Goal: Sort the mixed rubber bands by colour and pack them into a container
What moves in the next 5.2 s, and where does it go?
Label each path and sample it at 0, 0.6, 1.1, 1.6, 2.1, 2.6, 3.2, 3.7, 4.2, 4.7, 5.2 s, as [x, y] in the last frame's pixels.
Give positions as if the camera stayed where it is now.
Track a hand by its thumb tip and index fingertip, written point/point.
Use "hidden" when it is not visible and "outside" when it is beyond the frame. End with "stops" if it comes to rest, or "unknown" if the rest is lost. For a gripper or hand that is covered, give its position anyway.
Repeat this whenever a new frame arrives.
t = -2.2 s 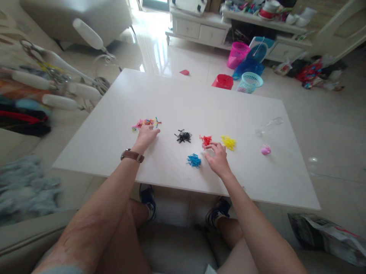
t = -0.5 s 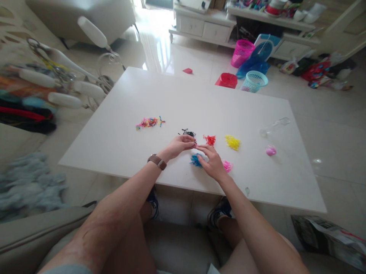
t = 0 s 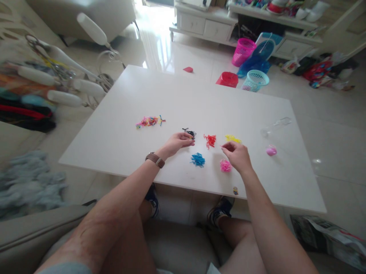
pink rubber band: [221, 148] [224, 158] hidden hidden hidden hidden hidden hidden hidden hidden hidden
yellow rubber band: [193, 140] [187, 136] [186, 134] [193, 139] [205, 151] [235, 144] hidden hidden hidden hidden hidden
left hand: [195, 141]/[192, 139] [191, 138]/[186, 137] [190, 133]/[186, 134] [195, 138]/[192, 137] [206, 149]/[205, 150] [199, 149]/[200, 151] [195, 145]/[197, 146] [187, 140]/[190, 139] [169, 133]/[167, 126] [167, 130]/[167, 127] [167, 130]/[167, 125]
right hand: [222, 148]/[221, 149] [225, 159]/[224, 160] [221, 153]/[220, 153] [217, 151]/[216, 153] [205, 152]/[204, 153] [234, 144]/[235, 144] [237, 144]/[242, 144] [240, 141]/[247, 142] [234, 141]/[239, 141] [234, 142]/[238, 142] [231, 143]/[234, 142]

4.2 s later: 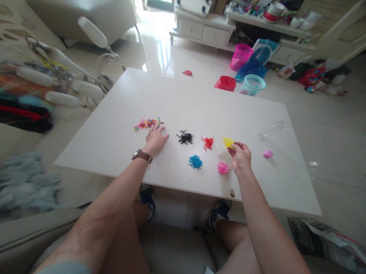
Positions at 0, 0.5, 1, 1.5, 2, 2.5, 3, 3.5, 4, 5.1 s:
red rubber band: hidden hidden hidden hidden [162, 130] [191, 144] [199, 152] [204, 151] [208, 148] hidden
blue rubber band: hidden hidden hidden hidden hidden [190, 144] [198, 152] stops
left hand: [167, 136]/[165, 129] [165, 132]/[165, 129] [165, 132]/[165, 127] [159, 134]/[160, 132] [159, 135]/[162, 133] [190, 146]/[188, 143] [198, 155]/[197, 152] [197, 155]/[196, 153] [197, 155]/[196, 152] [198, 159]/[200, 152]
right hand: [230, 144]/[235, 144] [230, 145]/[234, 144] [228, 145]/[231, 145] [228, 146]/[230, 145] [225, 146]/[227, 145] [216, 148]/[217, 148] [200, 154]/[199, 155] [206, 151]/[206, 152] [209, 149]/[210, 143] [198, 156]/[197, 157]

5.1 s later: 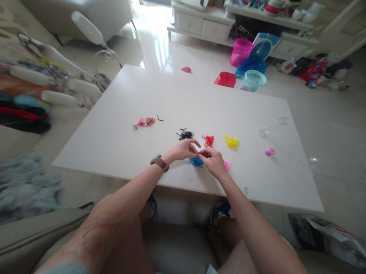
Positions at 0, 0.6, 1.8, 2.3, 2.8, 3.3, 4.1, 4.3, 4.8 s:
red rubber band: hidden hidden hidden hidden hidden [152, 123] [192, 134] [202, 141] [208, 140]
left hand: [199, 158]/[201, 150] [198, 156]/[200, 149] [183, 140]/[183, 138] [162, 133]/[157, 126] [151, 122]/[148, 122] [147, 120]/[147, 119] [190, 134]/[192, 133] [200, 141]/[201, 142] [208, 141]/[205, 142]
right hand: [199, 155]/[198, 156] [223, 143]/[226, 143] [225, 143]/[228, 142] [224, 144]/[226, 144] [223, 145]/[224, 144] [220, 145]/[222, 145] [206, 147]/[205, 145] [204, 144]/[202, 138] [210, 141]/[207, 140]

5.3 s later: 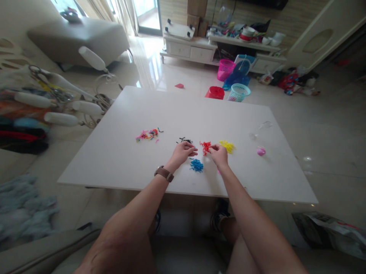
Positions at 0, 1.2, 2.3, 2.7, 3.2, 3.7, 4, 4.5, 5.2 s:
left hand: [197, 147]/[194, 147] [200, 150]/[200, 150] [194, 159]/[198, 160] [196, 161]/[199, 163] [166, 144]/[160, 139] [165, 145]/[159, 139] [164, 145]/[158, 138] [158, 145]/[158, 140] [166, 141]/[165, 142]
right hand: [210, 148]/[209, 148] [210, 145]/[211, 146] [204, 152]/[202, 152] [203, 154]/[201, 154] [205, 154]/[203, 155] [204, 156]/[201, 156] stops

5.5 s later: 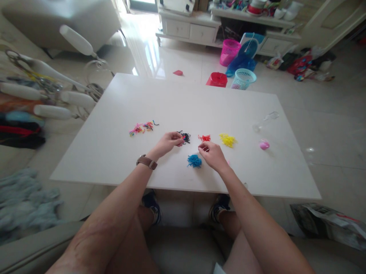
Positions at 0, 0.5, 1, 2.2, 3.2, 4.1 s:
red rubber band: [182, 140] [193, 147] [210, 143] hidden hidden hidden
yellow rubber band: hidden hidden [191, 150] [199, 154] [210, 161] [209, 152]
pink rubber band: [182, 141] [191, 149] [192, 149] [199, 154] [209, 161] [208, 152]
left hand: [186, 140]/[182, 140] [194, 151]/[192, 150] [193, 151]/[192, 151] [201, 155]/[198, 154] [208, 166]/[208, 158] [211, 158]/[208, 152]
right hand: [200, 149]/[198, 150] [195, 148]/[193, 149] [209, 140]/[210, 143] [200, 154]/[198, 155] [211, 161]/[208, 164] [210, 152]/[210, 153]

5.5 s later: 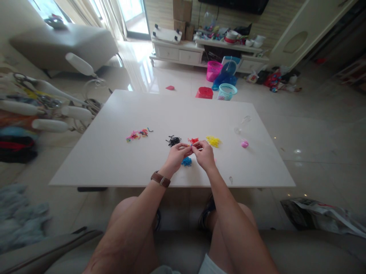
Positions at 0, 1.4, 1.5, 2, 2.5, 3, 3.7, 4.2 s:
yellow rubber band: [192, 146] [216, 143] hidden hidden hidden hidden hidden hidden
pink rubber band: [191, 145] [190, 152] [191, 152] [193, 155] [211, 155] hidden hidden hidden
left hand: [194, 146]/[188, 147] [189, 152]/[187, 152] [190, 152]/[187, 152] [194, 154]/[191, 154] [184, 158]/[185, 159] [183, 156]/[182, 154] [155, 134]/[153, 125] [141, 136]/[143, 136]
right hand: [193, 146]/[192, 148] [216, 143]/[219, 141] [215, 142]/[218, 141] [193, 156]/[194, 156] [212, 153]/[211, 153] [214, 158]/[212, 156] [210, 154]/[210, 155] [208, 153]/[208, 155]

